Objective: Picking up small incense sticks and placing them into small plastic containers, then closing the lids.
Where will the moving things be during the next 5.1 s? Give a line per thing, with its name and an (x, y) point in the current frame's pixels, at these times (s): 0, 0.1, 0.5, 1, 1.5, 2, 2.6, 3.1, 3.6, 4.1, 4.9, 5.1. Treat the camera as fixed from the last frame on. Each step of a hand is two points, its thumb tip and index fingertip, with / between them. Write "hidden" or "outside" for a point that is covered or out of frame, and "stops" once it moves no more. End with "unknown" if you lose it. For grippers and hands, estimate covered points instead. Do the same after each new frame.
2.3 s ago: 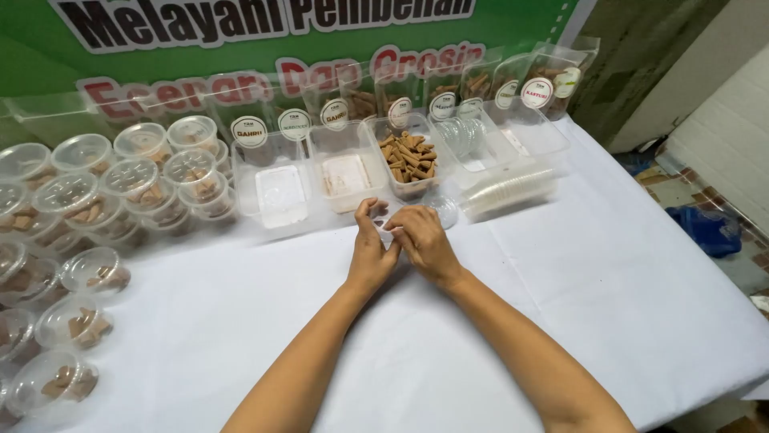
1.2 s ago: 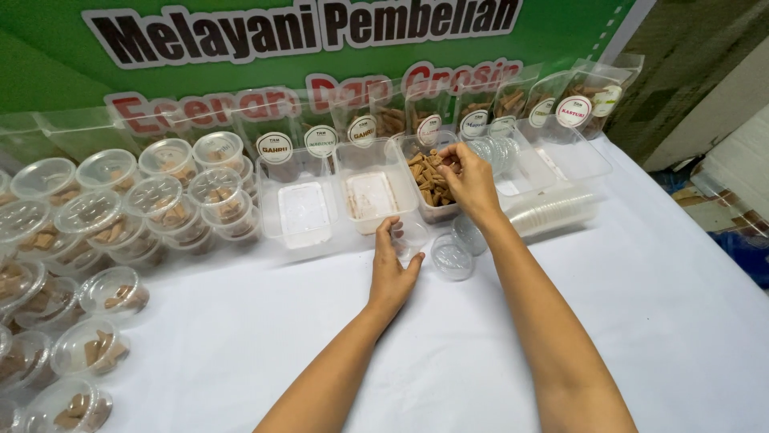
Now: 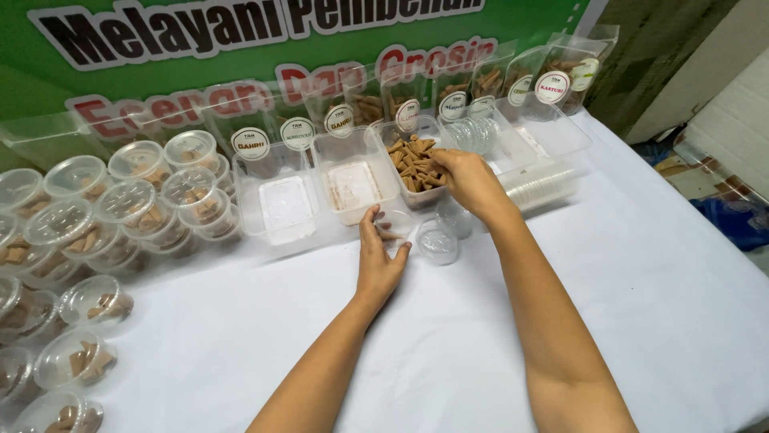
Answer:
brown incense cone: hidden hidden hidden hidden (427, 173) (407, 193) (395, 221) (401, 239) hidden hidden hidden hidden
left hand: (408, 245)/(379, 206) (408, 246)/(378, 207) (408, 245)/(377, 211) (411, 242)/(381, 208) (415, 250)/(387, 208) (419, 248)/(387, 208) (421, 250)/(394, 207) (420, 246)/(389, 211) stops
right hand: (439, 169)/(431, 170) (443, 170)/(435, 171) (424, 171)/(430, 176) (419, 171)/(423, 176) (428, 174)/(429, 179) (414, 198)/(409, 190) (406, 219)/(400, 220) (434, 179)/(437, 183) (423, 183)/(431, 188) (420, 186)/(419, 179) (429, 169)/(424, 170) (455, 152)/(450, 154)

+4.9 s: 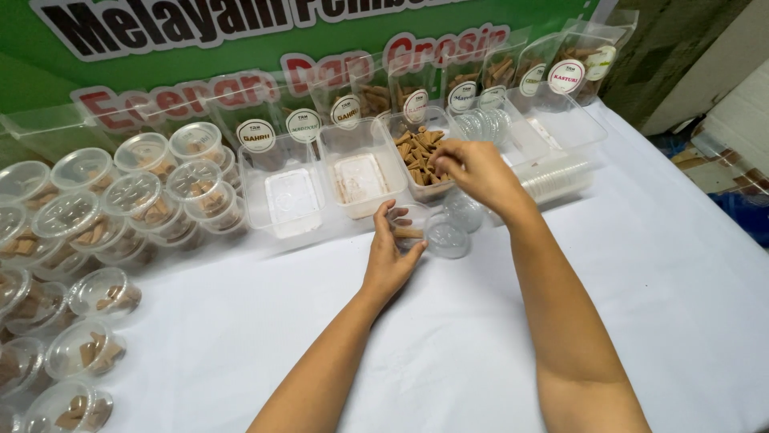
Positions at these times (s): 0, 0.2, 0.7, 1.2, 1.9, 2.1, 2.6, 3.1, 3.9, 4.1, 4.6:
small clear plastic cup: (407, 227) (408, 227) (408, 227) (407, 229) (404, 227) (398, 229) (390, 267) (378, 293) (389, 296) (394, 294) (399, 301)
round clear plastic lid: (464, 212) (464, 212) (464, 212) (464, 212) (464, 212) (465, 215) (475, 231) (473, 244) (406, 318) (402, 308) (403, 326)
brown incense cone: hidden hidden (435, 167) (416, 181) (404, 223) (399, 225) (391, 264) (378, 292) hidden hidden hidden
left hand: (425, 243)/(393, 201) (426, 245)/(394, 202) (426, 245)/(394, 202) (423, 246)/(393, 202) (422, 244)/(387, 204) (418, 245)/(382, 205) (410, 286)/(375, 245) (398, 316)/(361, 272) (405, 317)/(367, 267) (408, 322)/(376, 267) (413, 328)/(392, 279)
right hand: (437, 162)/(432, 163) (464, 144)/(459, 146) (433, 166)/(441, 182) (420, 195)/(411, 178) (455, 205)/(455, 201) (484, 225)/(465, 210) (486, 225)/(473, 216) (469, 240)/(457, 232) (412, 270)/(414, 276) (411, 271)/(412, 271) (402, 275)/(402, 268)

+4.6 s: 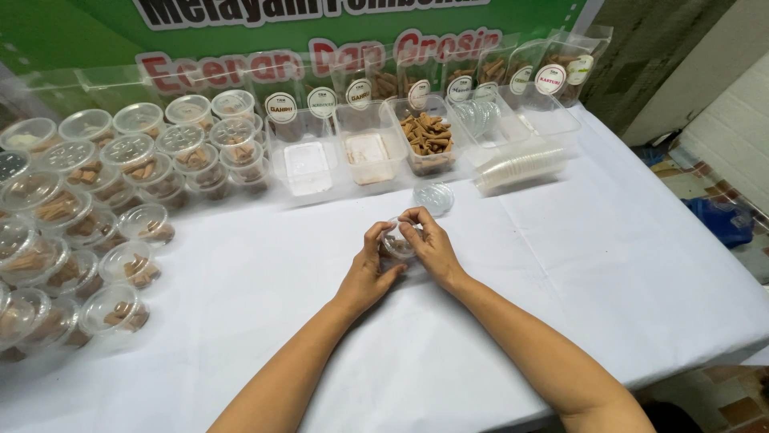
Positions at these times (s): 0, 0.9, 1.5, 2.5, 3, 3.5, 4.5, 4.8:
small clear plastic cup: (395, 244) (391, 250) (384, 256) (380, 235) (384, 236) (383, 237) (394, 249) (393, 248)
round clear plastic lid: (398, 237) (391, 245) (385, 251) (380, 227) (384, 230) (383, 230) (400, 227) (395, 231)
left hand: (406, 269)/(390, 224) (389, 241)/(382, 234) (381, 234)/(383, 240) (396, 249)/(371, 213) (404, 253)/(377, 214) (404, 251)/(376, 214) (410, 266)/(383, 216) (407, 260)/(389, 219)
right hand: (399, 223)/(399, 220) (397, 223)/(397, 229) (389, 233)/(392, 238) (405, 245)/(398, 234) (398, 242)/(404, 244) (395, 243)/(402, 245) (412, 221)/(417, 223) (406, 230)/(411, 232)

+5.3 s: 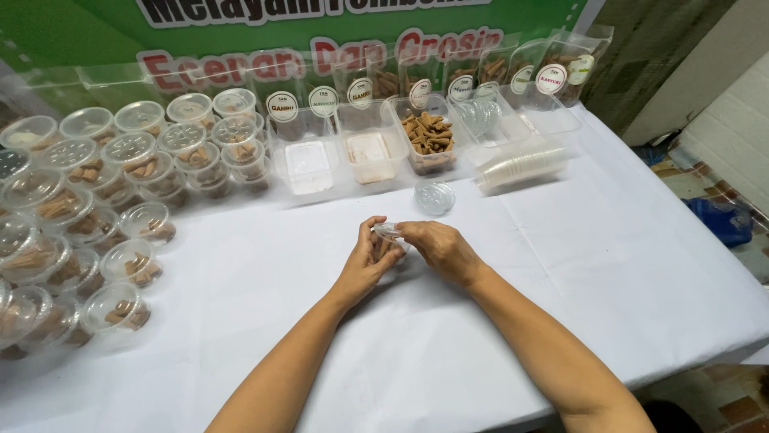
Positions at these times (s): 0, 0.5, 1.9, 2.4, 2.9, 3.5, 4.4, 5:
round clear plastic lid: (388, 230) (389, 231) (386, 233) (384, 236) (386, 239) stops
left hand: (399, 252)/(387, 221) (396, 248)/(382, 221) (370, 231)/(370, 223) (368, 230)/(372, 217) (367, 230)/(373, 224) (367, 228)/(378, 226) (367, 227)/(379, 222) (362, 226)/(380, 220)
right hand: (402, 234)/(401, 234) (398, 239)/(391, 228) (404, 223)/(397, 209) (402, 226)/(394, 212) (403, 226)/(393, 217) stops

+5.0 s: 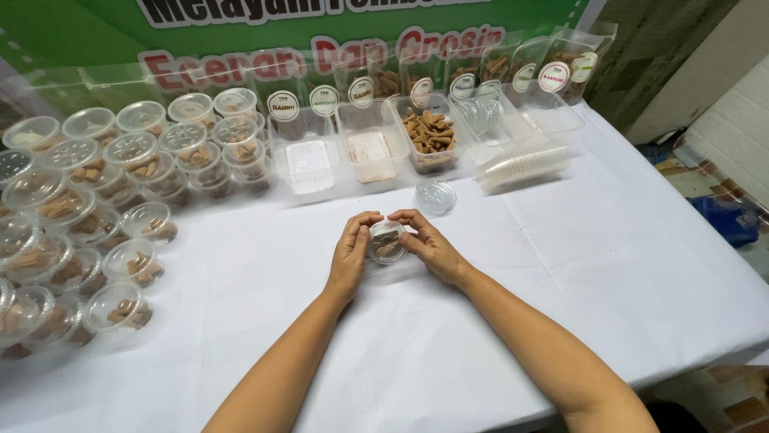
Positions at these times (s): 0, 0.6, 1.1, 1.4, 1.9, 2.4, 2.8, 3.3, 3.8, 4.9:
round clear plastic lid: (386, 241) (387, 234) (388, 237) (388, 241) (387, 237) (389, 231) (390, 225) (389, 226) (387, 231) (386, 235)
left hand: (363, 224)/(381, 219) (364, 226)/(362, 205) (370, 229)/(371, 214) (370, 227)/(376, 225) (370, 226)/(378, 218) (370, 227)/(374, 215) (374, 230)/(372, 217) (373, 230)/(372, 217) (369, 226)/(371, 216) (363, 224)/(368, 209)

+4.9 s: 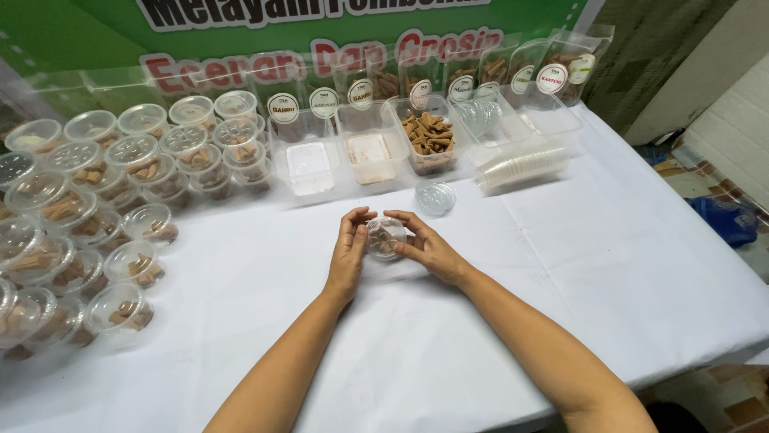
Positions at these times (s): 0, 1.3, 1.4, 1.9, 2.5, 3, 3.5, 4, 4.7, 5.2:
small clear plastic cup: (384, 241) (382, 233) (383, 235) (307, 221) (191, 218) (145, 215) stops
round clear plastic lid: (384, 236) (382, 228) (382, 229) (305, 211) (187, 210) (140, 206) stops
left hand: (362, 224)/(367, 210) (382, 236)/(355, 218) (381, 236)/(359, 221) (294, 230)/(290, 223) (196, 239)/(177, 227) (159, 232)/(132, 224) (157, 231)/(132, 224) (188, 233)/(151, 228) (372, 257)/(363, 226) (492, 202)/(497, 167)
right hand: (391, 244)/(385, 212) (389, 246)/(390, 206) (385, 255)/(385, 206) (306, 227)/(313, 196) (198, 228)/(210, 201) (172, 225)/(170, 197) (172, 230)/(166, 202) (186, 232)/(176, 206) (464, 198)/(445, 193) (522, 175)/(512, 154)

